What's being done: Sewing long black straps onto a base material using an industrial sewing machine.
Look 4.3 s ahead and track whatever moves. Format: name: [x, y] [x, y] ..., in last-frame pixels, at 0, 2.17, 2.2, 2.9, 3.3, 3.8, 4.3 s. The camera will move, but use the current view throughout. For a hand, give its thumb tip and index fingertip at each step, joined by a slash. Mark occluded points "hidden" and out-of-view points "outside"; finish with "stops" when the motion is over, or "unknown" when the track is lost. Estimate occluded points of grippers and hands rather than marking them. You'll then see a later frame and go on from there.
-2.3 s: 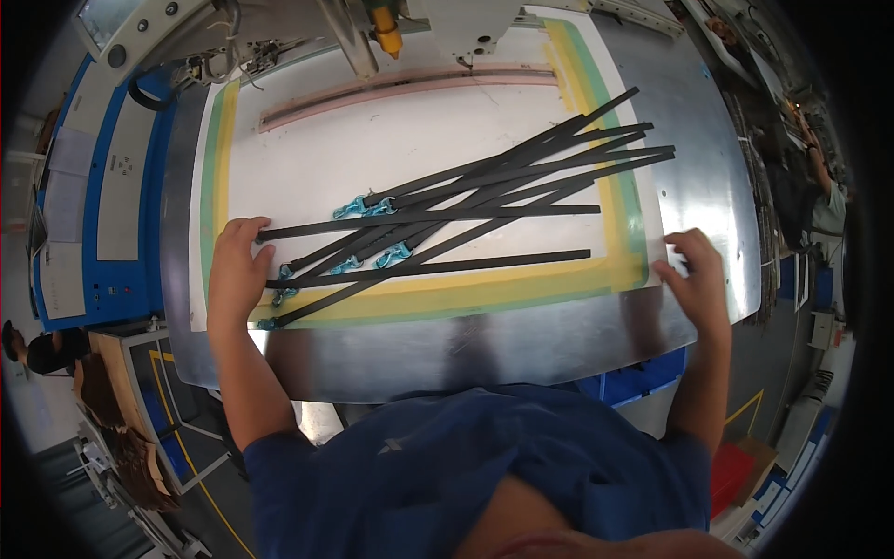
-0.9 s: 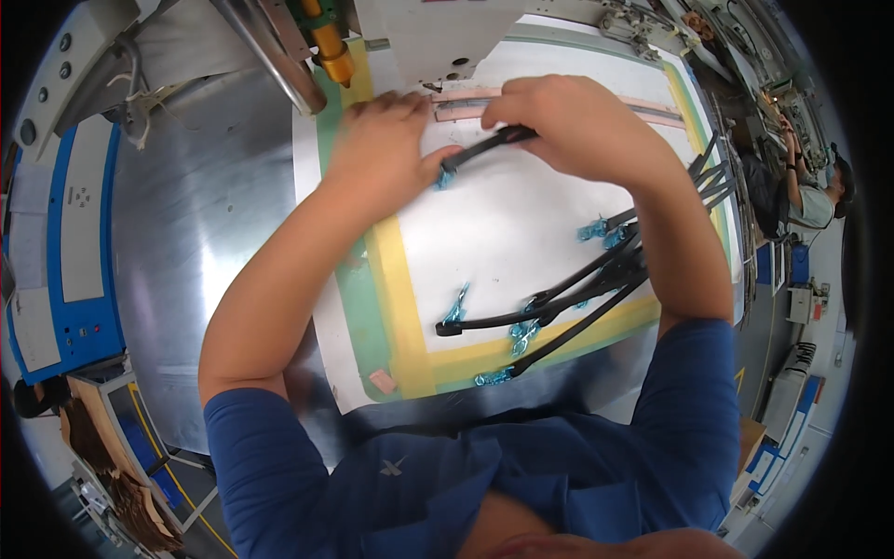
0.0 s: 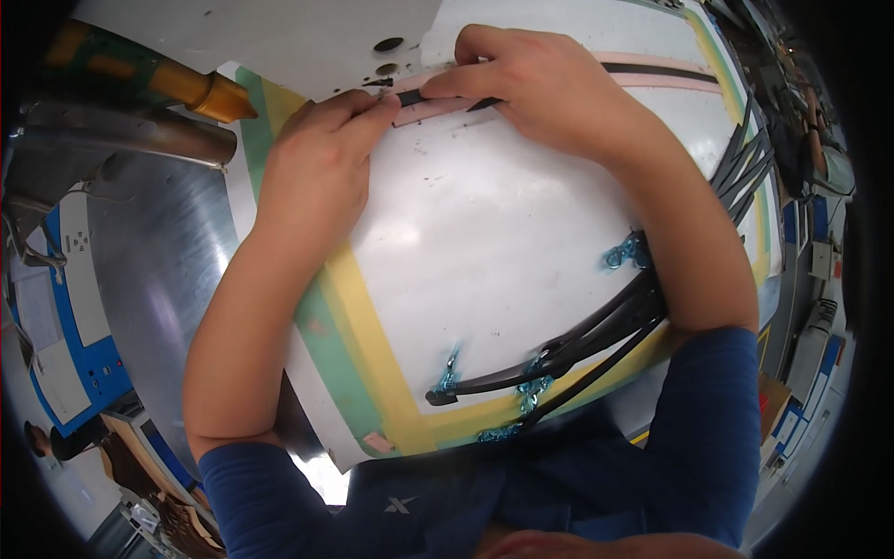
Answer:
black strap with blue clasp: [609, 67] [573, 65] stops
small black thread snips: [483, 103] hidden hidden [453, 128] [454, 136] [443, 136] [443, 137]
left hand: [359, 136]/[390, 105] [342, 135]/[379, 89] [346, 134]/[381, 89] [374, 152]/[377, 114] [381, 148]/[379, 119] [379, 154]/[364, 116] [385, 155]/[366, 105]
right hand: [490, 82]/[441, 90] [712, 71]/[725, 69] [712, 67]/[722, 66] [468, 136]/[443, 101] [468, 134]/[450, 108] [458, 135]/[433, 96] [464, 128]/[436, 97]

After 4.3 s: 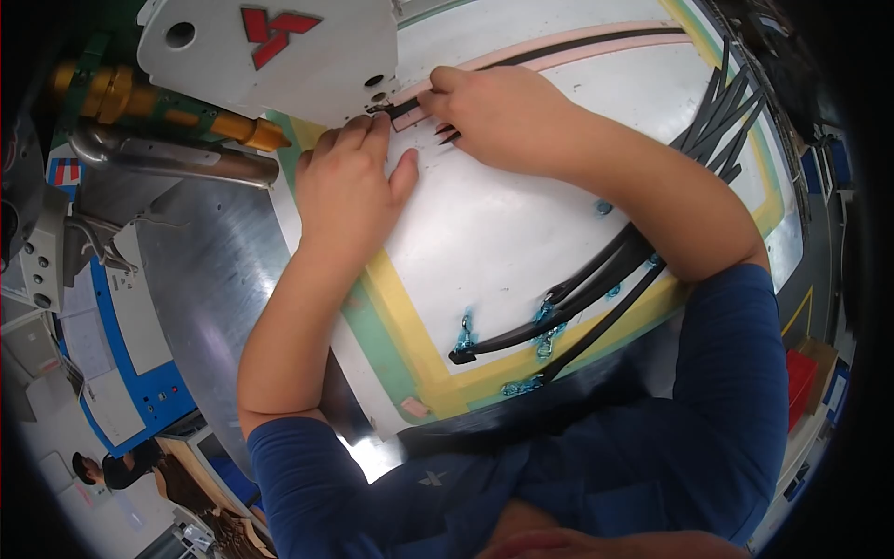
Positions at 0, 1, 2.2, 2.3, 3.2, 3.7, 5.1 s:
black strap with blue clasp: [538, 55] [536, 54] [455, 82] [453, 83] [497, 56] [504, 55] [543, 38]
small black thread snips: [448, 134] [442, 138] [501, 100] [501, 103] [567, 70] [569, 71] [651, 45]
left hand: [404, 156]/[382, 118] [402, 156]/[378, 119] [413, 154]/[390, 120] [408, 153]/[386, 122] [456, 133]/[405, 99] [511, 122]/[445, 83] [598, 91]/[533, 50]
right hand: [464, 124]/[436, 103] [458, 129]/[431, 105] [503, 101]/[481, 84] [503, 104]/[477, 84] [577, 72]/[549, 49] [579, 69]/[547, 49] [657, 44]/[631, 26]

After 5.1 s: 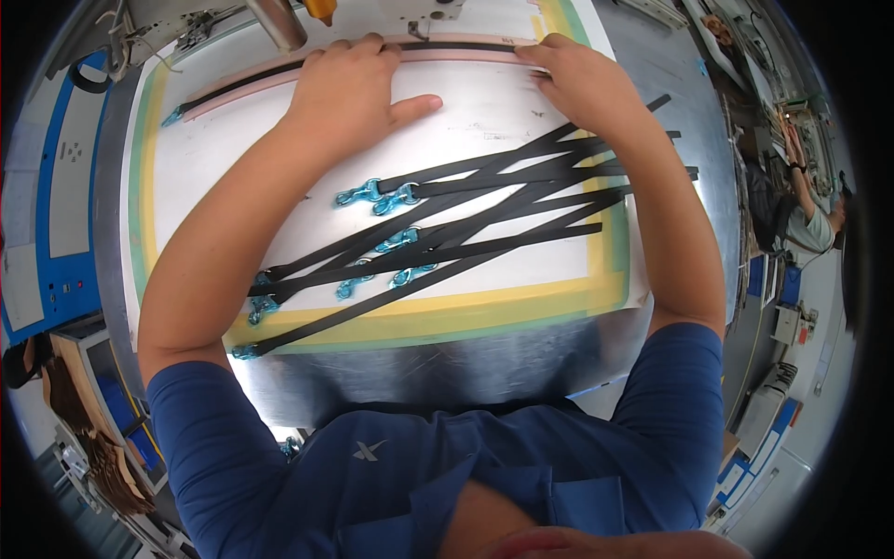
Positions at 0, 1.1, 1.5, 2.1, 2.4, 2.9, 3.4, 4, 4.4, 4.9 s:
black strap with blue clasp: [402, 46] [354, 51] [349, 51] [338, 53] [318, 58] [318, 58] [302, 62] [277, 73] [310, 64] [343, 55]
black strap with blue clasp: [433, 257] [433, 257] [433, 257] [433, 257] [433, 257] [433, 257] [433, 257] [433, 257] [395, 242] [258, 226]
bunch of black straps with blue clasps: [475, 207] [475, 207] [475, 207] [475, 207] [475, 207] [475, 207] [475, 207] [475, 207] [443, 217] [338, 202]
small black thread snips: [541, 75] [529, 82] [519, 82] [510, 68] [492, 52] [493, 21] [495, 58] [448, 52] [411, 50] [360, 51]
left hand: [430, 104]/[388, 56] [486, 100]/[455, 46] [499, 101]/[468, 46] [278, 114]/[258, 74] [252, 122]/[240, 80] [250, 123]/[232, 84] [259, 121]/[237, 83] [239, 141]/[227, 103] [218, 144]/[211, 101] [280, 146]/[276, 85]
right hand: [548, 75]/[526, 53] [539, 82]/[513, 58] [523, 82]/[502, 60] [519, 72]/[507, 51] [502, 61]/[502, 37] [497, 40]/[495, 20] [491, 64]/[494, 48] [506, 206]/[482, 113] [493, 231]/[500, 169] [343, 78]/[363, 52]

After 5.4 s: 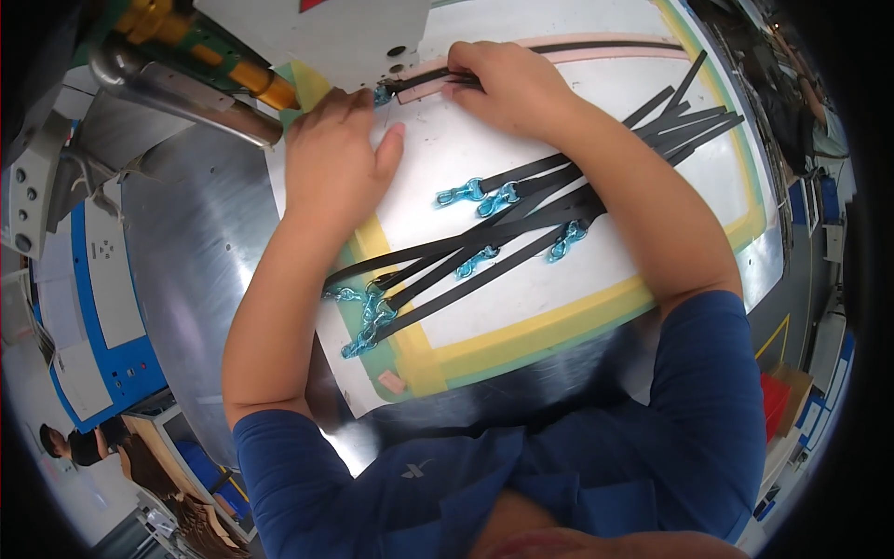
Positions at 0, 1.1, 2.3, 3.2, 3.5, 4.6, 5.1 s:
black strap with blue clasp: [545, 49] [422, 78] [539, 49] [544, 50] [543, 50] [493, 59] [523, 51]
small black thread snips: [468, 82] [447, 88] [450, 95] [467, 87] [481, 89] [518, 82] [562, 71]
left hand: [398, 134]/[365, 97] [411, 143]/[382, 87] unknown
right hand: [451, 88]/[461, 72] [447, 88]/[437, 71] [456, 99]/[439, 79] [485, 81]/[455, 75] [499, 81]/[465, 70] [530, 81]/[506, 65] [573, 76]/[548, 54]

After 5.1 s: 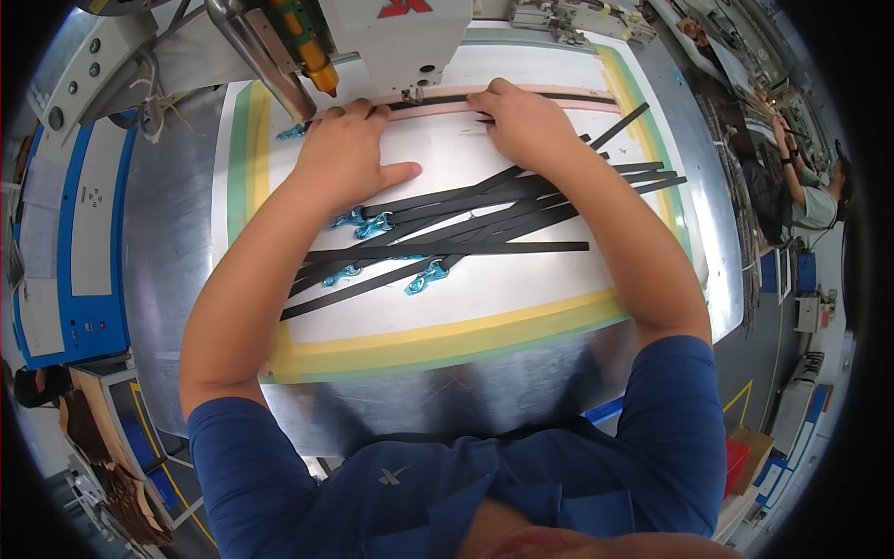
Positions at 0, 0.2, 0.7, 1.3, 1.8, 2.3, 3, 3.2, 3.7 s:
black strap with blue clasp: [447, 99] [453, 99] [472, 95] [483, 94] [412, 99] [433, 94] [435, 94] [420, 99] [381, 109]
small black thread snips: [486, 120] [487, 120] [521, 118] [546, 115] [570, 114] [584, 113] [585, 129] [592, 132] [584, 133]
left hand: [408, 167]/[380, 116] [423, 166]/[392, 114] [459, 159]/[431, 106] [497, 151]/[466, 100] [516, 145]/[485, 96] [535, 143]/[503, 96] [538, 142]/[511, 97] [510, 143]/[486, 101] [237, 122]/[226, 142]
right hand: [495, 125]/[477, 103] [497, 119]/[481, 105] [529, 118]/[510, 106] [554, 119]/[534, 104] [576, 116]/[557, 100] [592, 116]/[571, 100] [584, 128]/[566, 111] stops

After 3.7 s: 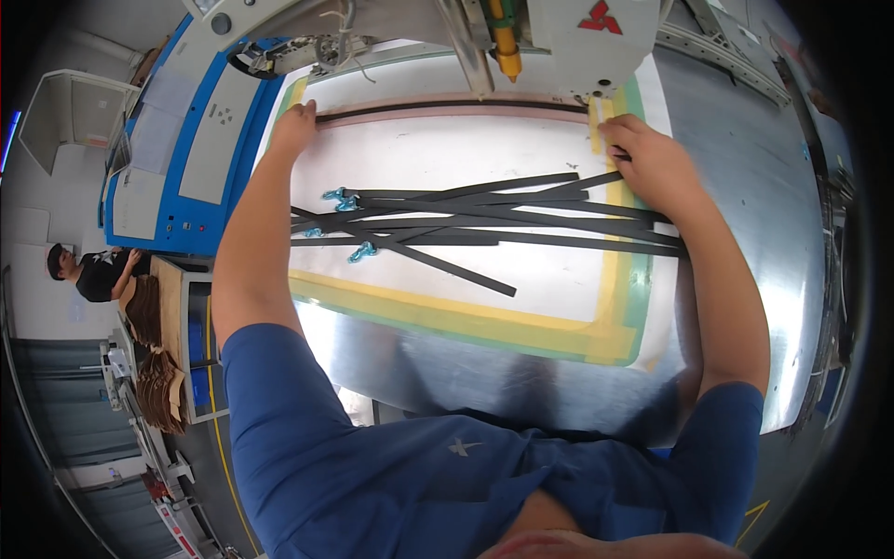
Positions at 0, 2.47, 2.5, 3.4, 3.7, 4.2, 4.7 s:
black strap with blue clasp: [398, 249] [393, 247] [395, 245] [439, 210] [353, 178] [413, 155] [429, 144]
bunch of black straps with blue clasps: [468, 214] [468, 214] [468, 214] [468, 214] [468, 214] [468, 214] [438, 232]
left hand: [313, 100]/[308, 113] [268, 190]/[267, 177] [268, 188]/[266, 176] [285, 191]/[286, 186] [239, 203]/[238, 201] [292, 212]/[305, 202] [313, 173]/[312, 164]

